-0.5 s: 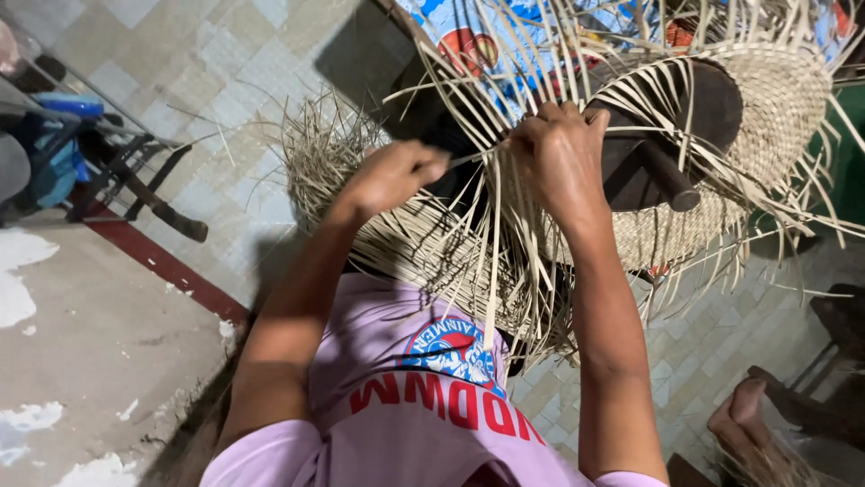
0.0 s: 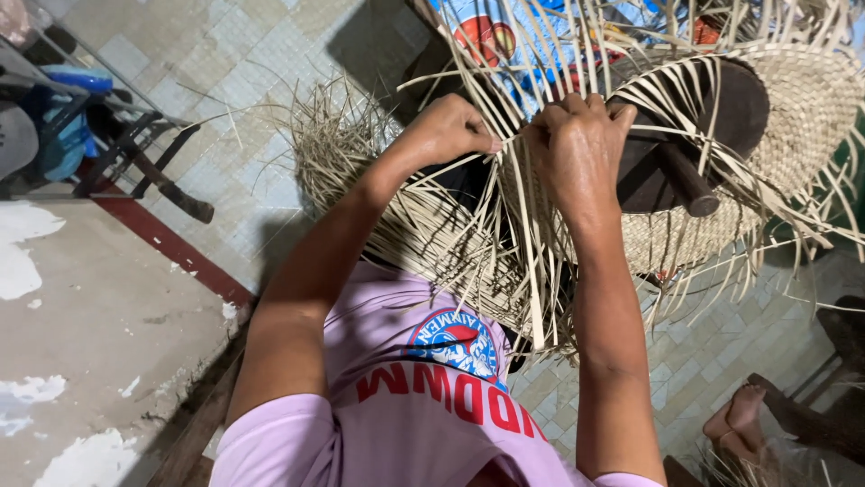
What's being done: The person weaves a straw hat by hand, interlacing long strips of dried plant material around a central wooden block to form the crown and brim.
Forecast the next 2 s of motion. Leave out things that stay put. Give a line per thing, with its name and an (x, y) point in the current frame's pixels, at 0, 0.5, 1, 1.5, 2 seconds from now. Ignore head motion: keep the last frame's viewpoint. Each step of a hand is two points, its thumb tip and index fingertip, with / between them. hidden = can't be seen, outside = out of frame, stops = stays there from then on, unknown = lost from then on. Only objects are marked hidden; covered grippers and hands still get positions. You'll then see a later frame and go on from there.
braided straw band with long loose strips: (514, 139) (514, 140) (523, 134) (577, 109) (577, 103)
right hand: (539, 132)/(541, 131) (530, 129)/(542, 133) (544, 134)/(545, 132) (657, 69)/(684, 74) outside

